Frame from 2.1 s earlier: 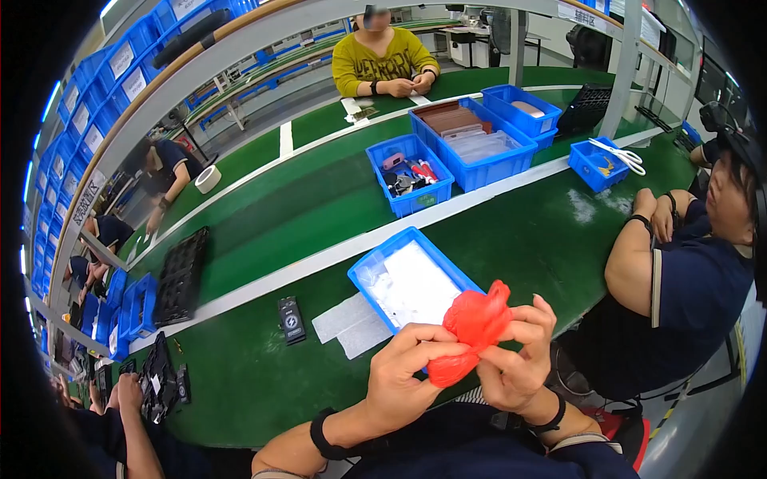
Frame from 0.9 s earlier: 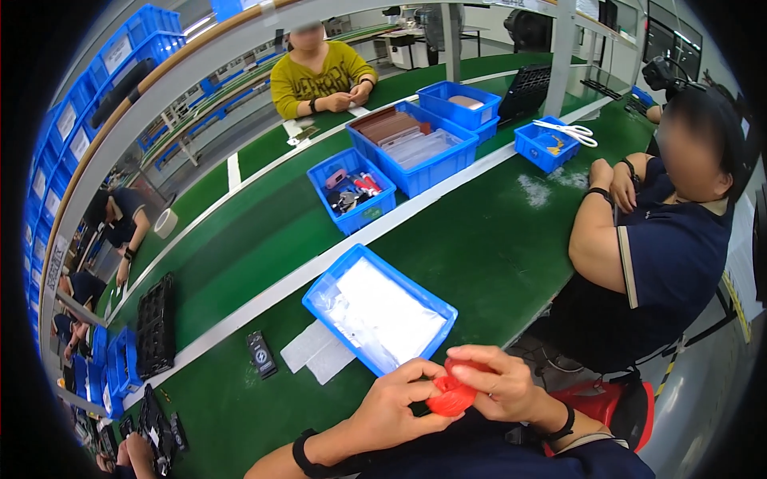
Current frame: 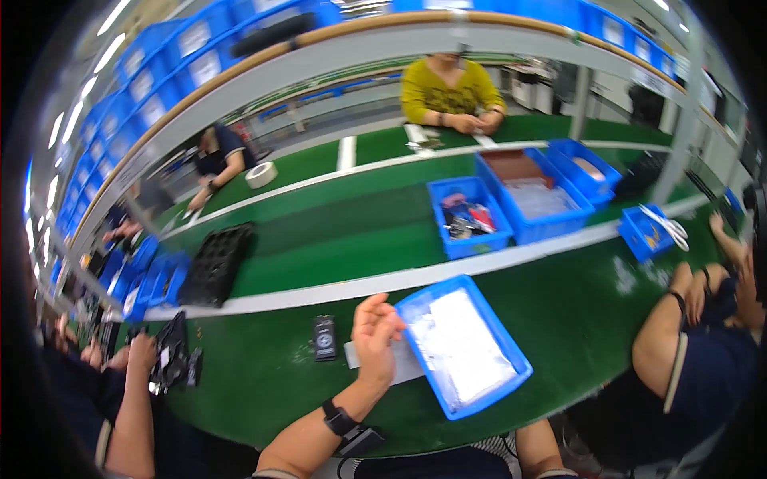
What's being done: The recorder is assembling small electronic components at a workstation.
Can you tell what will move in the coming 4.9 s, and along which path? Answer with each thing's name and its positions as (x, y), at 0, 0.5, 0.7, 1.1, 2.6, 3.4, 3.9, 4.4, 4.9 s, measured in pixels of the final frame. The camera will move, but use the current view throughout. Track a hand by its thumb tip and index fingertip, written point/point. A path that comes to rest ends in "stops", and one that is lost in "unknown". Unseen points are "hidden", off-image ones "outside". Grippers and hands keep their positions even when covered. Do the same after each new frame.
shallow blue bin with clear plastic bags: (463, 346) (463, 346) (463, 346) (463, 346) (463, 346) (463, 346) (463, 346) (463, 346) (506, 350)
left hand: (392, 316)/(384, 295) (401, 309)/(395, 298) (407, 310)/(401, 299) (410, 311)/(404, 299) (399, 315)/(396, 304) (392, 314)/(390, 303) (403, 313)/(401, 302) stops
right hand: (498, 388)/(497, 377) (470, 323)/(466, 313) (471, 306)/(466, 296) (483, 282)/(479, 272) (633, 258)/(638, 249) (652, 245)/(658, 240) (649, 249)/(657, 251) outside/(507, 473) (519, 419)/(549, 391)

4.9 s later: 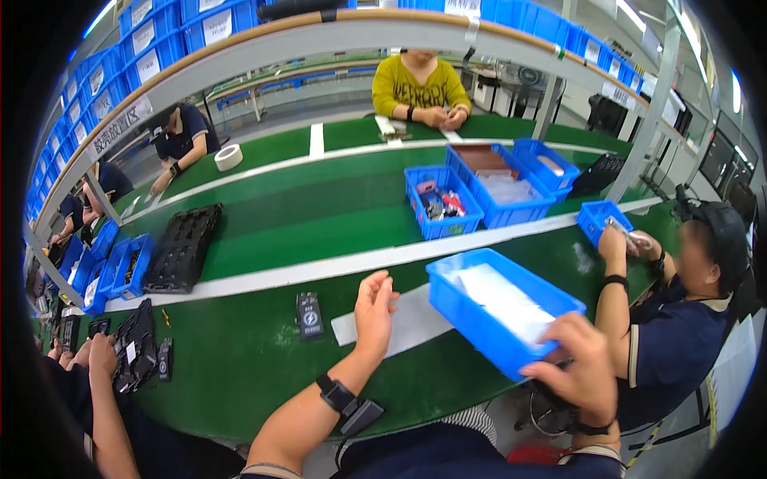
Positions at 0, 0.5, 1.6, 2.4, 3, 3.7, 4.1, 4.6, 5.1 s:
shallow blue bin with clear plastic bags: (503, 309) outside outside outside outside outside outside outside outside
blue bin with white label: (455, 6) (455, 6) (455, 6) (455, 6) (455, 6) (455, 6) (455, 6) (455, 6) outside
left hand: (388, 282)/(388, 275) (399, 283)/(395, 273) (411, 292)/(403, 277) (408, 293)/(399, 277) (409, 295)/(400, 277) (410, 300)/(403, 281) (407, 299)/(402, 280) (411, 296)/(404, 280) (418, 298)/(413, 282)
right hand: (522, 372)/(545, 343) outside outside outside outside outside outside outside outside

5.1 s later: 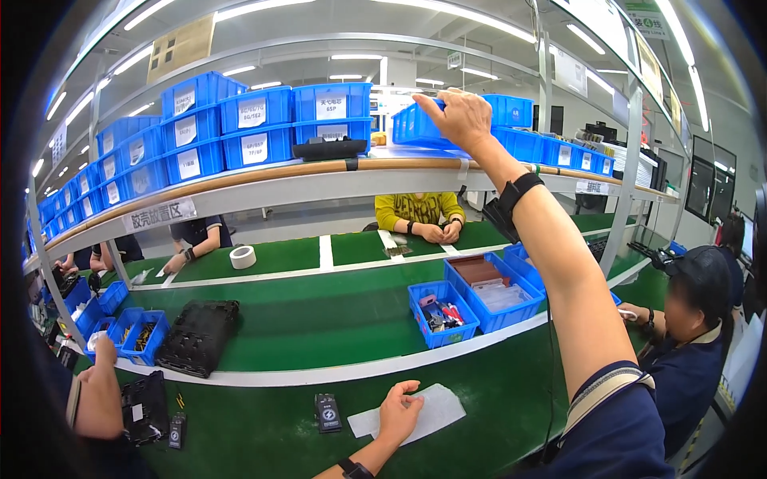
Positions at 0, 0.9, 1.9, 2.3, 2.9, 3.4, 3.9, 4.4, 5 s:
shallow blue bin with clear plastic bags: (505, 111) (505, 111) (435, 98) (434, 102) (435, 105) (445, 103) stops
left hand: (422, 398)/(416, 385) (421, 398)/(416, 386) (422, 399)/(417, 387) (424, 400)/(420, 389) (425, 400)/(423, 388) (424, 400)/(421, 388) (412, 406)/(410, 396) (401, 412)/(400, 404) (398, 417)/(392, 417)
right hand: (415, 102)/(443, 113) (422, 102)/(450, 112) (428, 87)/(443, 75) (400, 91)/(418, 80) (404, 120)/(408, 90) (428, 232)/(424, 208) (424, 393)/(420, 392) (404, 414)/(401, 416) (407, 415)/(411, 412)

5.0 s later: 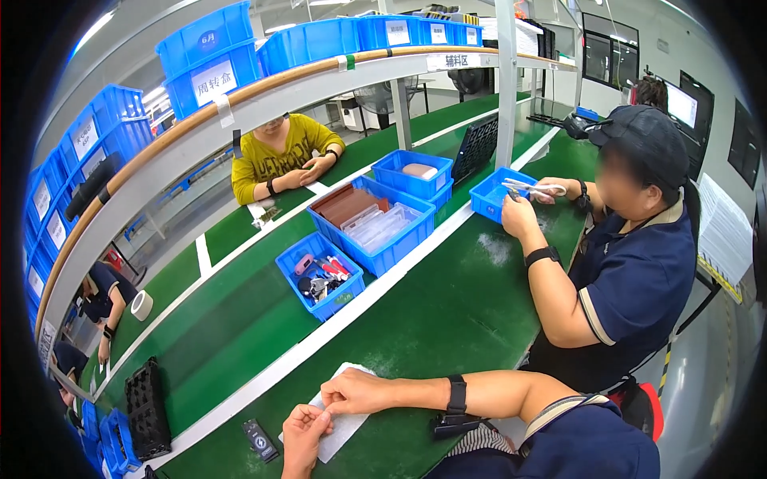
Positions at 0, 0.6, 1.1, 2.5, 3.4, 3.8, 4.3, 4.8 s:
left hand: (326, 414)/(322, 415) (326, 417)/(323, 419) (326, 411)/(324, 413) (338, 407)/(338, 399) (340, 407)/(340, 400) (341, 408)/(340, 399) (338, 411)/(337, 405) (338, 410)/(336, 407)
right hand: (332, 410)/(335, 405) (336, 413)/(339, 405) (332, 404)/(334, 396) outside (347, 21)/(352, 23) (322, 14)/(344, 28) (334, 311)/(350, 340) (323, 369)/(354, 392)

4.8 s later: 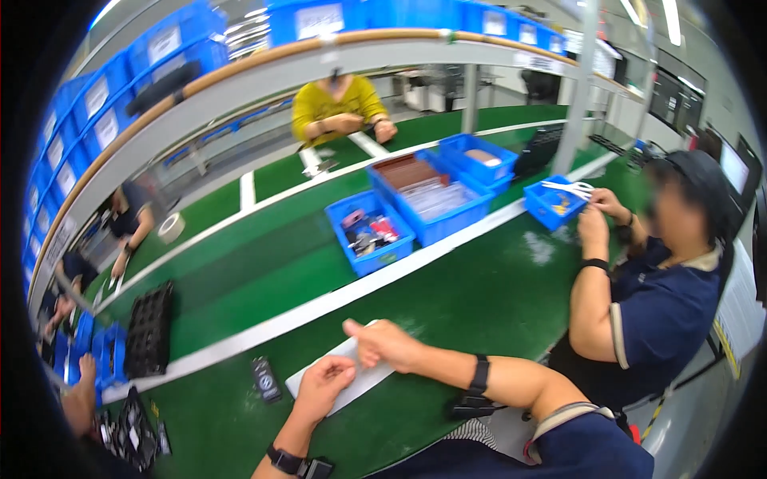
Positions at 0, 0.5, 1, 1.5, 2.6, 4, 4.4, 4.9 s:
left hand: (350, 369)/(349, 365) (354, 375)/(353, 367) (379, 388)/(386, 382) (383, 400)/(387, 403) (359, 392)/(361, 388) (378, 372)/(360, 382) (382, 368)/(366, 376) (388, 352)/(373, 354)
right hand: (349, 322)/(373, 353) (392, 288)/(342, 295) (348, 381)/(329, 342) (370, 410)/(326, 381) (346, 395)/(332, 378) (374, 372)/(357, 361) (373, 366)/(361, 355) (373, 347)/(366, 335)

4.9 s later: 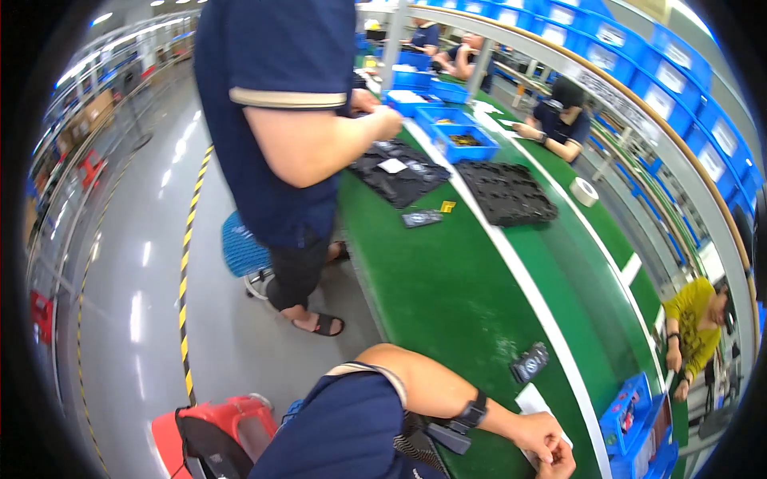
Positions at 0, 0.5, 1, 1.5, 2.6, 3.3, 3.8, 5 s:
black phone battery: hidden hidden hidden hidden outside (568, 435) (572, 433) (523, 441)
left hand: (544, 461)/(540, 448) (534, 461)/(541, 452) (524, 445)/(529, 436) (524, 440)/(532, 433) (530, 447)/(533, 442) (561, 429)/(571, 426) (556, 427)/(565, 427) (546, 428)/(541, 431)
right hand: (547, 447)/(554, 438) (547, 452)/(552, 443) (531, 439)/(539, 425) (558, 441)/(566, 433) outside (562, 439)/(569, 433) (568, 442)/(575, 439) (550, 438)/(542, 439)

